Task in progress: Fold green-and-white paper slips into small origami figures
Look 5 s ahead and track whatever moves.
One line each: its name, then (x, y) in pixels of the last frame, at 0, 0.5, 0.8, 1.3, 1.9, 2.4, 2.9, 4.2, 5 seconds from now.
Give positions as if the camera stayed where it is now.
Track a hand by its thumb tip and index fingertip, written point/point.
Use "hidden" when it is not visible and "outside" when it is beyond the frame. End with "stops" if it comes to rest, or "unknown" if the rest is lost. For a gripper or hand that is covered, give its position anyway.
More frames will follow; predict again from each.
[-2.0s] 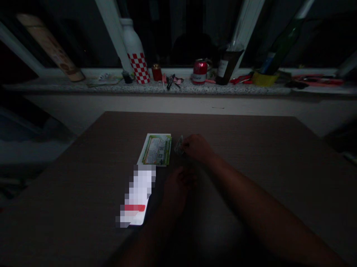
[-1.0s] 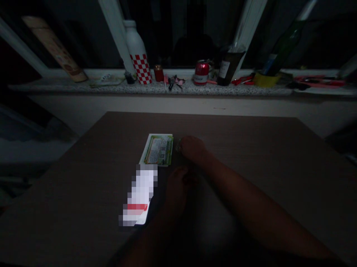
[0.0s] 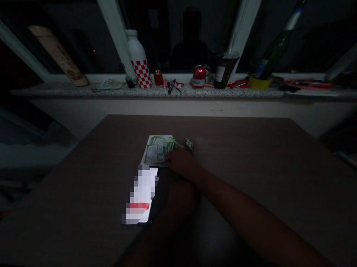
green-and-white paper slip: (160, 154) (215, 167) (222, 181) (220, 184) stops
left hand: (199, 188)/(198, 190) (216, 197)/(220, 192) (216, 196)/(222, 192) (207, 183)/(213, 179) (205, 182)/(207, 175) (204, 181)/(205, 174) (204, 181)/(205, 174) (207, 181)/(207, 174) (214, 192)/(220, 190)
right hand: (163, 163)/(165, 161) (226, 168)/(225, 174) (243, 180)/(233, 182) (223, 187)/(218, 181) (222, 188)/(217, 186) (222, 188)/(217, 186) (222, 188)/(217, 186) (222, 189)/(217, 187) (225, 178)/(224, 181)

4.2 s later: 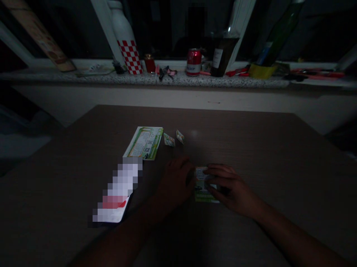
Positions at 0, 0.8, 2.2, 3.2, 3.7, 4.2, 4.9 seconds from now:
green-and-white paper slip: (206, 185) (208, 184) (210, 184) (214, 183) (214, 182) (213, 183) (207, 194)
left hand: (194, 179)/(195, 171) (201, 191)/(209, 189) (201, 191)/(207, 173) (212, 190)/(213, 192) (197, 181)/(200, 181) (196, 168)/(195, 168) (207, 178)/(205, 180)
right hand: (210, 188)/(205, 186) (215, 176)/(214, 179) (219, 197)/(212, 164) (216, 192)/(217, 194) (227, 187)/(225, 189) (230, 175)/(230, 175) (223, 200)/(218, 198)

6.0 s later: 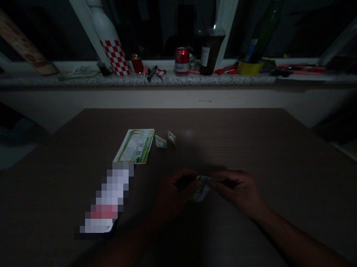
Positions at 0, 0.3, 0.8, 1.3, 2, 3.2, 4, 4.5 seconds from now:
green-and-white paper slip: (201, 188) (202, 189) (202, 189) (204, 192) (201, 192) (195, 182) (191, 181) (201, 183)
left hand: (200, 183)/(199, 178) (200, 183)/(203, 182) (197, 182)/(203, 183) (200, 187)/(205, 187) (195, 178)/(196, 185) (189, 169)/(189, 174) (186, 167)/(185, 173) (193, 172)/(193, 180)
right hand: (209, 183)/(206, 180) (210, 185)/(206, 180) (210, 186)/(207, 182) (213, 188)/(211, 188) (209, 185)/(210, 194) (204, 189)/(204, 196) (207, 188)/(204, 186) (213, 186)/(211, 184)

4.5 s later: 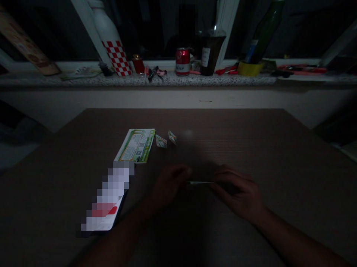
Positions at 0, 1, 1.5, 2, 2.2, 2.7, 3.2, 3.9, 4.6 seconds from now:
green-and-white paper slip: (201, 182) (206, 185) (206, 187) (203, 178) (208, 189) (205, 191) (204, 182) (203, 180) (202, 183)
left hand: (193, 171)/(193, 179) (203, 190)/(206, 192) (204, 190)/(204, 192) (192, 182)/(194, 183) (203, 192)/(205, 194) (201, 189)/(201, 190) (184, 178)/(186, 177) (195, 173)/(196, 176) (192, 180)/(194, 180)
right hand: (213, 186)/(210, 183) (210, 193)/(206, 194) (211, 196)/(208, 197) (219, 191)/(215, 192) (213, 196)/(210, 197) (212, 197)/(210, 198) (221, 190)/(218, 191) (217, 179)/(214, 174) (213, 188)/(212, 188)

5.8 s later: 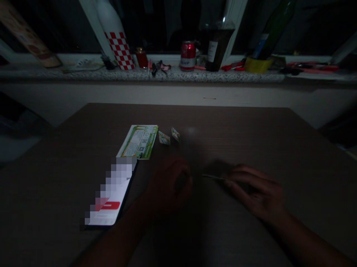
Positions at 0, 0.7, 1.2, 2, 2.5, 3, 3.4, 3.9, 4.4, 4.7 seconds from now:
left hand: (189, 180)/(190, 178) (201, 183)/(204, 171) (204, 185)/(208, 180) (204, 195)/(210, 193) (204, 193)/(209, 192) (202, 192)/(206, 189) (201, 179)/(198, 180) (201, 177)/(197, 179) stops
right hand: (228, 183)/(223, 183) (222, 184)/(219, 182) (218, 187)/(217, 185) (220, 180)/(214, 172) (219, 182)/(213, 175) (219, 185)/(215, 183) (219, 184)/(216, 184) (214, 183)/(214, 185) (214, 183)/(214, 187) (215, 184)/(215, 188)

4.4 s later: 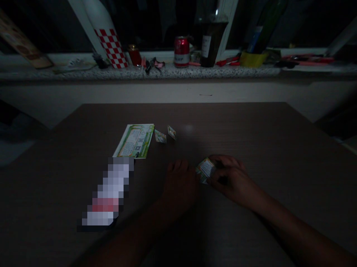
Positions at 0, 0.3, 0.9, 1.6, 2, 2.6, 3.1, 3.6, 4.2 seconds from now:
left hand: (198, 175)/(193, 176) (198, 175)/(192, 176) (199, 175)/(193, 176) (186, 179)/(183, 178) (198, 182)/(203, 177) (200, 184)/(201, 180) (199, 177)/(199, 179) (205, 184)/(203, 187) (187, 171)/(187, 174)
right hand: (211, 180)/(211, 184) (212, 181)/(212, 185) (214, 181)/(201, 173) (214, 182)/(200, 173) (213, 183)/(200, 174) (211, 185)/(205, 180) (215, 178)/(211, 178) (211, 186)/(209, 190) (220, 179)/(217, 184)

